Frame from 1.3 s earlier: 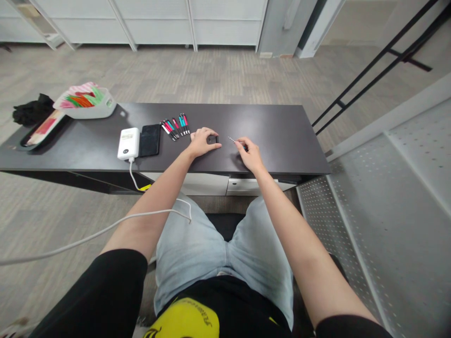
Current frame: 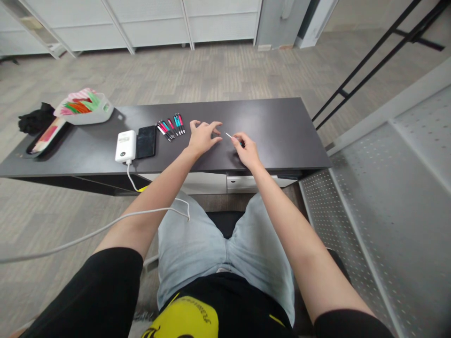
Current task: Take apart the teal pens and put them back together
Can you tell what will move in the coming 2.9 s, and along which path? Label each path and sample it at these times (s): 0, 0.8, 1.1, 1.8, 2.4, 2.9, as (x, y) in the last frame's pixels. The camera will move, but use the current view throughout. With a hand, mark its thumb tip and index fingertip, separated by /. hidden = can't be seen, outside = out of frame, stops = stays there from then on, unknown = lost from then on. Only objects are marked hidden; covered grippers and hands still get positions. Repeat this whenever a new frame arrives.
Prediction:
left hand: (221, 139)/(223, 126) (226, 139)/(226, 138) (216, 129)/(216, 132) (225, 138)/(227, 136) (219, 138)/(219, 130) (206, 147)/(201, 137)

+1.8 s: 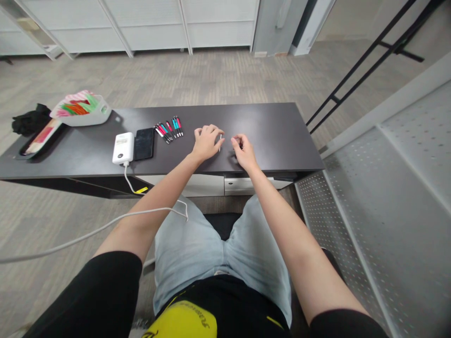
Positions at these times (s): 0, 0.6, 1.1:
left hand: (223, 141)/(224, 139) (217, 141)/(216, 133) (204, 149)/(199, 139)

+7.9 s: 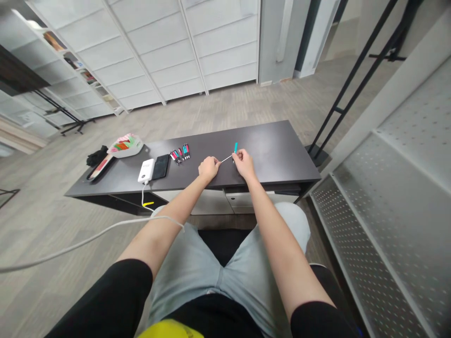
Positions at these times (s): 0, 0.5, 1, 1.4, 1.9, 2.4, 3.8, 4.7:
teal pen barrel: (235, 150) (231, 153) (228, 159) (228, 159) (222, 165) (213, 163) (220, 164) (244, 166)
white ink refill: (225, 160) (215, 155) (215, 160) (215, 160) (212, 160) (208, 157) (227, 161) (252, 163)
small metal spring: (221, 162) (221, 162) (221, 162) (221, 162) (221, 162) (221, 162) (235, 154) (260, 158)
left hand: (220, 162)/(219, 166) (207, 158)/(205, 160) (210, 161)/(209, 165) (210, 161)/(209, 164) (215, 161)/(212, 160) (211, 158)/(211, 160) (230, 166)/(230, 167) (251, 169)/(252, 170)
right hand: (232, 153)/(236, 157) (230, 158)/(232, 157) (229, 162)/(231, 162) (229, 161)/(232, 162) (223, 170)/(224, 170) (211, 168)/(219, 170) (232, 151)/(242, 154) (258, 155)/(266, 159)

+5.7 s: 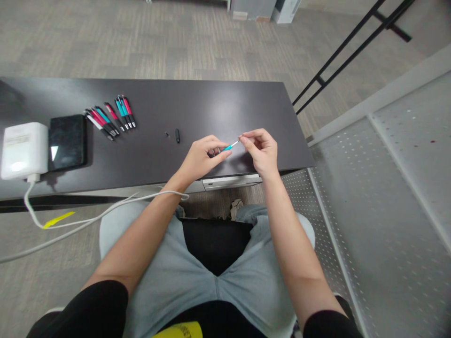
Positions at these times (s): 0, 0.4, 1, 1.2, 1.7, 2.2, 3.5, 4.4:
teal pen barrel: (224, 150) (214, 148) (160, 136) (152, 139) (164, 142) (198, 147) (217, 145) (208, 147)
white ink refill: (235, 144) (224, 142) (164, 124) (156, 128) (170, 131) (209, 137) hidden hidden
black pen grip section: (178, 136) (178, 136) (178, 136) (181, 133) (188, 130) (216, 130) (232, 141) (222, 146)
small metal spring: (240, 139) (225, 140) (163, 123) (154, 126) (169, 130) (209, 136) hidden hidden
left hand: (231, 153)/(231, 152) (221, 151)/(221, 151) (166, 138)/(165, 134) (157, 142)/(156, 137) (169, 144)/(171, 142) (203, 149)/(205, 145) (225, 146)/(225, 144) (215, 148)/(216, 147)
right hand: (239, 137)/(243, 138) (215, 145)/(225, 134) (179, 140)/(183, 135) (178, 139)/(180, 132) (184, 120)/(198, 120) (216, 121)/(227, 124) (232, 135)/(242, 142) (221, 136)/(232, 152)

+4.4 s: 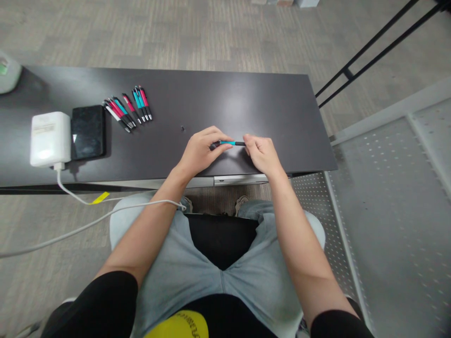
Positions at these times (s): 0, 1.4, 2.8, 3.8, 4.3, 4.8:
teal pen barrel: (223, 144) (211, 136) (198, 135) (219, 138) (213, 138) (216, 139)
black pen grip section: (240, 144) (224, 133) (214, 129) (235, 136) (230, 136) (231, 138)
silver pen tip cone: (183, 128) hidden (229, 126) (244, 135) (238, 136) (238, 137)
left hand: (231, 146)/(232, 144) (216, 133)/(213, 135) (206, 134)/(206, 135) (228, 137)/(226, 141) (222, 138)/(221, 141) (223, 140)/(225, 141)
right hand: (240, 133)/(248, 150) (222, 127)/(232, 145) (224, 123)/(231, 125) (238, 140)/(247, 135) (231, 136)/(240, 138) (231, 134)/(241, 147)

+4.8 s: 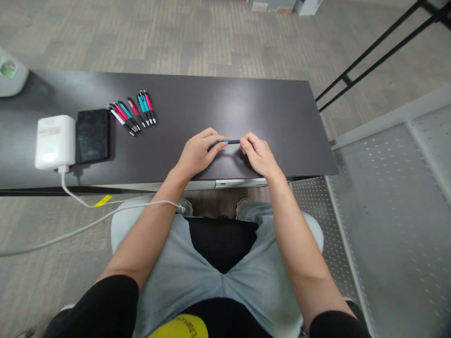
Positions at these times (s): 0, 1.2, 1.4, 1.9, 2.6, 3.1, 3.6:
teal pen barrel: (219, 143) (224, 145) (224, 144) (219, 142) (239, 127) (263, 117) (299, 81)
black pen grip section: (234, 142) (235, 143) (235, 143) (230, 139) (217, 129) (245, 132) (302, 96)
silver pen tip cone: (241, 141) (242, 142) (242, 142) (236, 137) (237, 138) (237, 139) (305, 105)
left hand: (225, 143)/(228, 145) (225, 144)/(225, 147) (226, 145)/(225, 147) (224, 142)/(223, 144) (229, 135)/(222, 135) (239, 145)/(238, 146) (236, 143)/(235, 150)
right hand: (234, 139)/(244, 151) (234, 139)/(245, 151) (234, 139)/(246, 151) (233, 130)/(245, 148) (241, 132)/(247, 132) (244, 135)/(241, 134) (300, 99)/(304, 100)

